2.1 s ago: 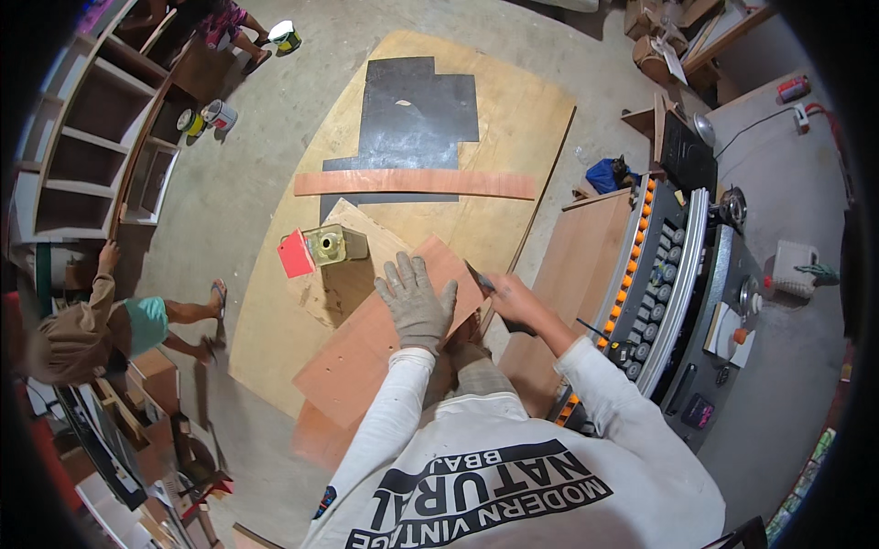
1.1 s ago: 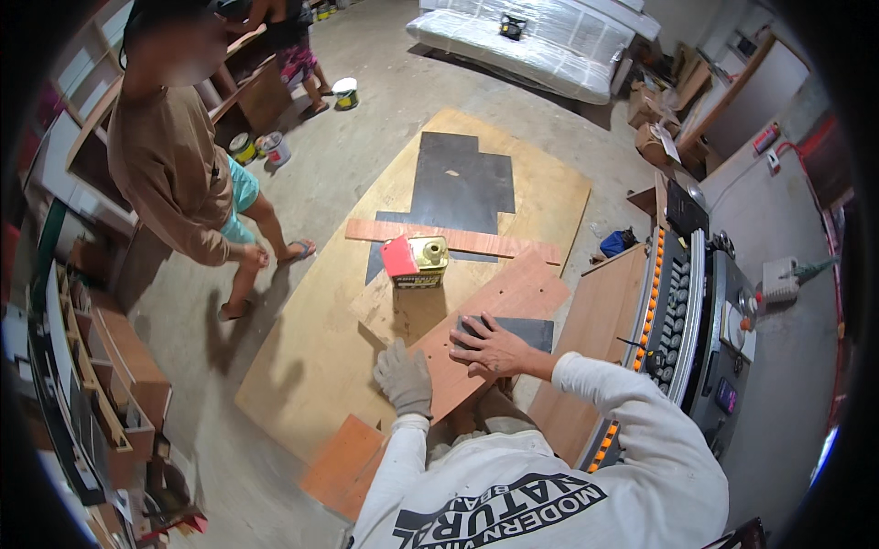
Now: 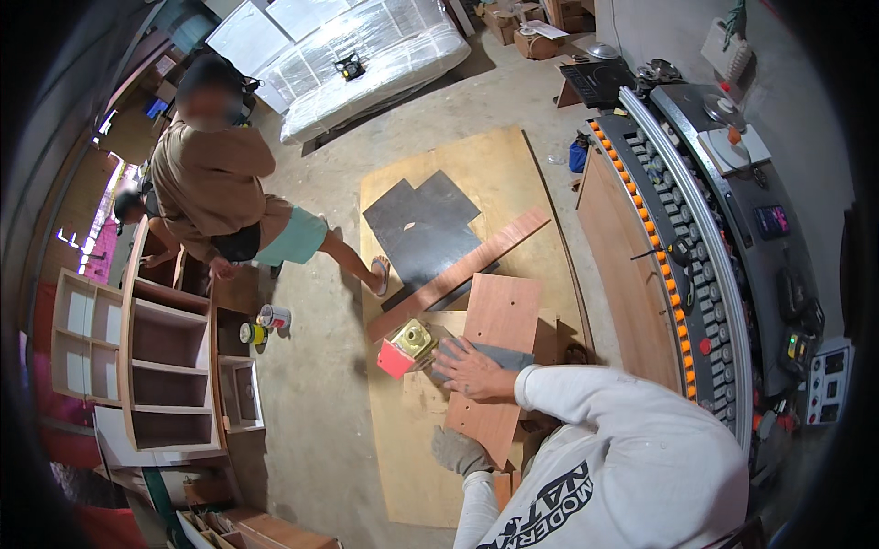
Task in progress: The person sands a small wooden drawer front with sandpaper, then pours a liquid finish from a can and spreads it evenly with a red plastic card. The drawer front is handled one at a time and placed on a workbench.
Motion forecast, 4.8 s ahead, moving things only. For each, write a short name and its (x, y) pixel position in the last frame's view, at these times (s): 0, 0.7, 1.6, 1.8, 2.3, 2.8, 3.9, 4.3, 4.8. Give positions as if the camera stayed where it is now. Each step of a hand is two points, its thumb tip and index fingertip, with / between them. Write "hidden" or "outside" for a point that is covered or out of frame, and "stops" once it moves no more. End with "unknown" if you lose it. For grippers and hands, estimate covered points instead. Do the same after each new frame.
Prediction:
dark gray sandpaper sheet: (485, 364) (506, 272) (521, 367) (521, 338) (532, 291) (485, 270) (542, 328) (516, 259) (507, 409)
left hand: (451, 429)/(441, 427) (454, 423)/(454, 426) (468, 412)/(477, 420) (470, 389)/(476, 393) (472, 385)/(478, 388) (472, 389)/(475, 390) (475, 388)/(474, 388) (470, 387)/(468, 388) (459, 385)/(450, 379)
right hand: (454, 378)/(437, 358) (479, 280)/(478, 252) (494, 371)/(502, 340) (492, 338)/(499, 309) (505, 276)/(519, 252) (460, 271)/(463, 249) (525, 317)/(532, 292) (494, 251)/(499, 228) (483, 421)/(476, 397)

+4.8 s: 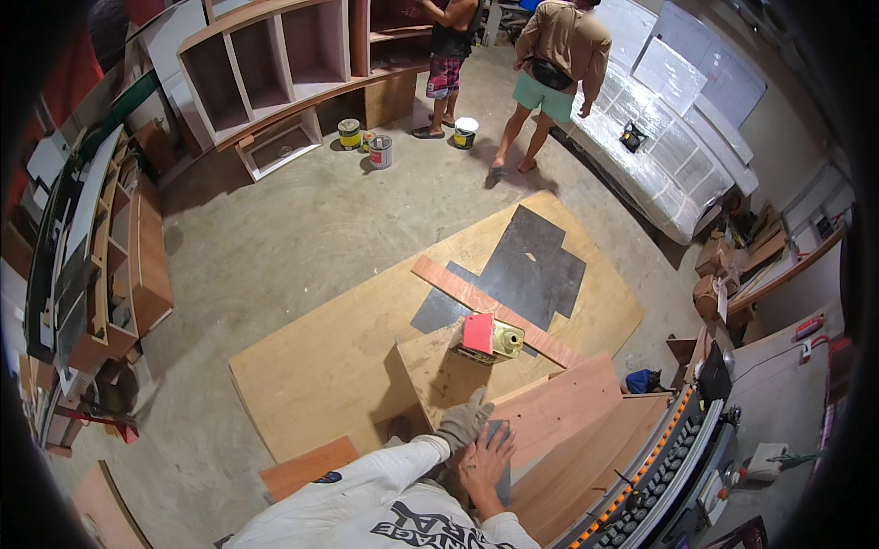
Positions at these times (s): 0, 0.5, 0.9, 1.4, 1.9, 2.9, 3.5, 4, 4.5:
dark gray sandpaper sheet: (494, 460) (497, 441) (564, 399) (488, 440) (588, 402) (491, 465) (560, 404) (537, 414) (599, 385)
left hand: (489, 406)/(476, 389) (432, 407)/(467, 409) (448, 435)/(450, 422) (449, 446)/(440, 424) (465, 442)/(468, 446) (460, 478)/(469, 469) (476, 452)/(450, 423) (479, 464)/(461, 426) (485, 465)/(466, 428)
right hand: (470, 446)/(486, 427) (472, 434)/(477, 409) (549, 384)/(557, 365) (458, 439)/(457, 414) (579, 388)/(594, 374) (460, 474)/(458, 451) (533, 402)/(540, 377) (510, 420)/(514, 394) (600, 390)/(603, 385)

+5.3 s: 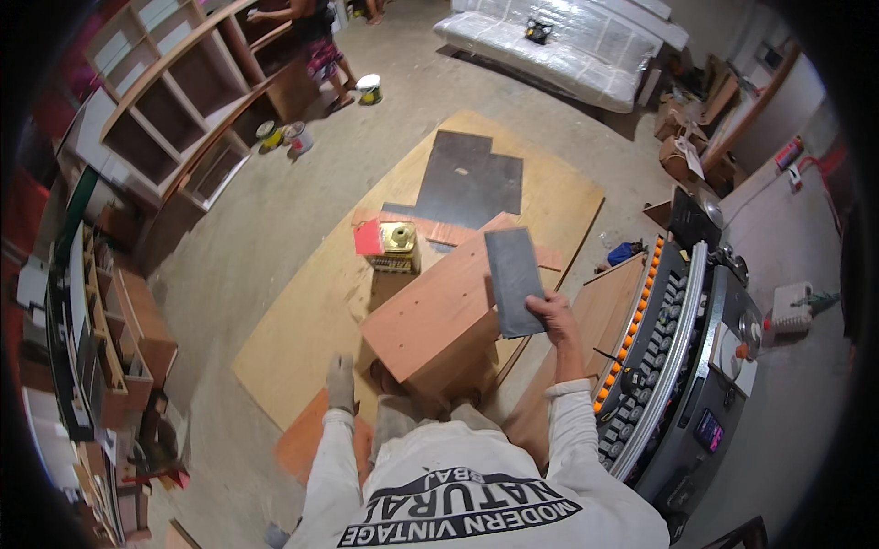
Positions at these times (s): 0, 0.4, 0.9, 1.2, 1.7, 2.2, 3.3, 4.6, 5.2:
dark gray sandpaper sheet: (515, 283) (401, 353) (421, 291) (514, 301) (486, 363) (451, 357) stops
left hand: (350, 358)/(346, 356) (348, 294)/(377, 305) (363, 296)/(385, 317) (334, 344)/(331, 344) (281, 365)/(280, 371) (299, 358)/(298, 364) (262, 303)/(259, 309) (374, 256)/(375, 232) (363, 260)/(376, 226)
right hand: (529, 299)/(524, 292) (463, 373)/(472, 371) (480, 337)/(485, 334) (533, 351)/(539, 340) (471, 377)/(474, 374) (498, 411)/(487, 415) (367, 235)/(358, 208) (284, 511)/(292, 506) (362, 491)/(369, 486)

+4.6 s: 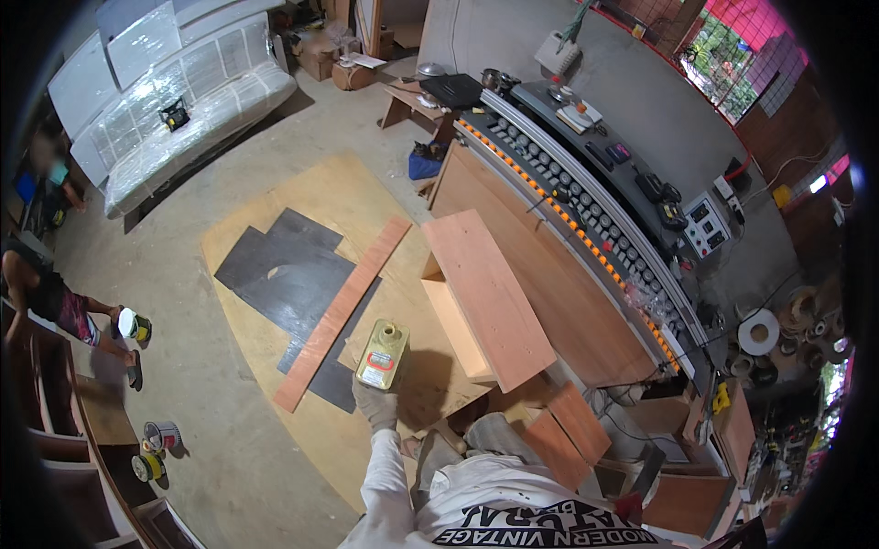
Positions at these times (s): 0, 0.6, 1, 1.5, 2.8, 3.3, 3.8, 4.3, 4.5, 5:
gold rectangular metal can: (382, 355) (394, 358) (389, 352) (373, 355) (442, 219) (443, 209) (445, 207) stops
left hand: (395, 379)/(364, 371) (399, 391)/(365, 367) (399, 381)/(354, 364) (395, 372)/(353, 376) (441, 243)/(441, 185) (444, 229)/(449, 176) (450, 224)/(455, 174) (455, 221)/(459, 173) stops
right hand: (641, 473)/(633, 470) (627, 403)/(619, 402) (550, 323)/(543, 324) (529, 303)/(523, 305) (610, 411)/(607, 412) (598, 419)/(594, 420) (603, 412)/(598, 413) (597, 419)/(593, 420) stops

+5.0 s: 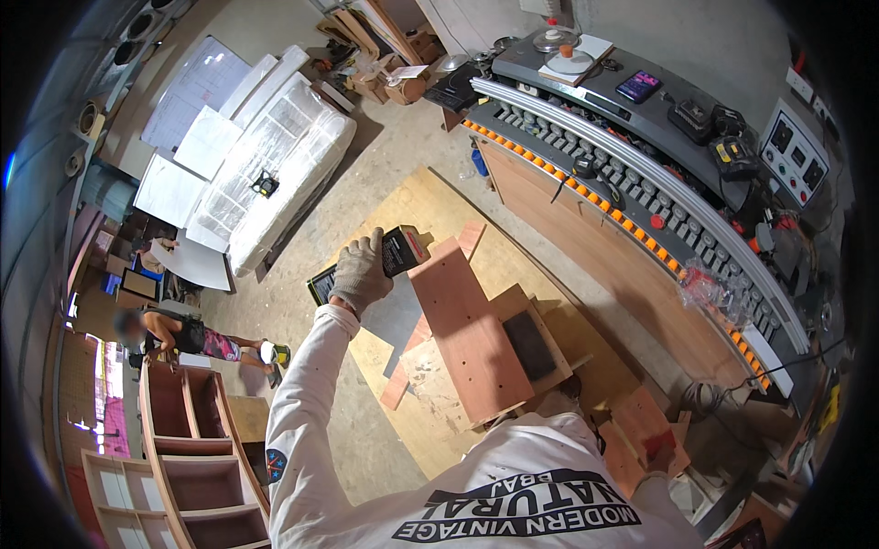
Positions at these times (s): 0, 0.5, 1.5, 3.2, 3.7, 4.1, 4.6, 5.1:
gold rectangular metal can: (374, 262) (375, 261) (360, 279) (383, 308) (409, 350) (437, 381) (415, 385) (415, 385)
red plastic card: (659, 445) (659, 448) hidden (424, 262) (467, 309) (478, 317) (500, 222) (481, 222)
left hand: (383, 279)/(377, 231) (384, 275)/(377, 231) (372, 288)/(365, 248) (381, 341)/(343, 318) (421, 373)/(389, 368) (440, 400)/(415, 399) (447, 408)/(436, 410) (492, 342)/(474, 341)
right hand: (666, 438)/(662, 440) (665, 442)/(663, 444) (668, 443)/(666, 442) (427, 261)/(428, 253) (466, 308)/(468, 287) (482, 320)/(486, 301) (498, 225)/(484, 231) (492, 219)/(482, 216)

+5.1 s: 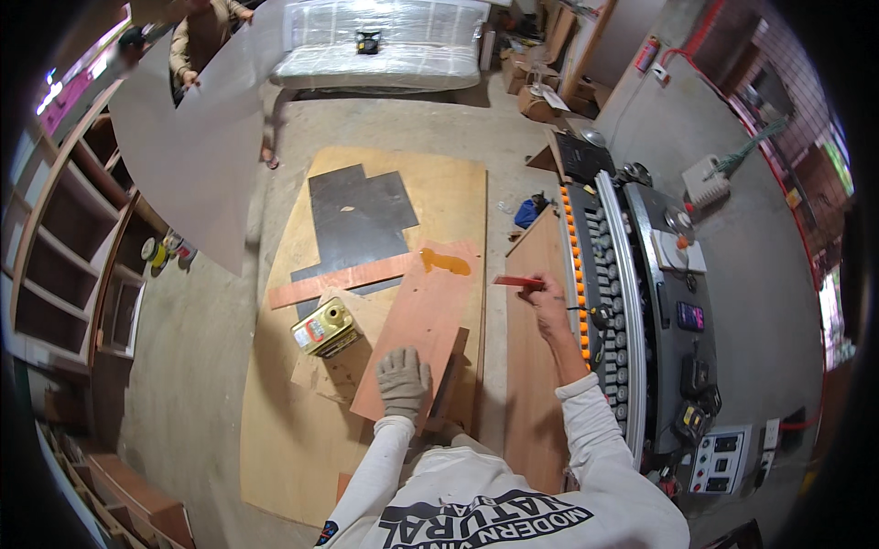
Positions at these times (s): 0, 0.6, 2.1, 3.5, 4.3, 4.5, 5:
red plastic card: (518, 281) (531, 269) (481, 254) (448, 230) (448, 228) (440, 302) (496, 245)
left hand: (427, 366)/(413, 351) (429, 366)/(415, 353) (421, 363)/(411, 353) (422, 363)/(411, 353) (421, 363)/(409, 352) (416, 362)/(403, 347) (383, 382)/(358, 376)
right hand: (526, 289)/(524, 279) (531, 271)/(531, 255) (482, 248)/(484, 242) (452, 228)/(452, 223) (448, 225)/(444, 217) (442, 292)/(440, 285) (502, 240)/(496, 232)

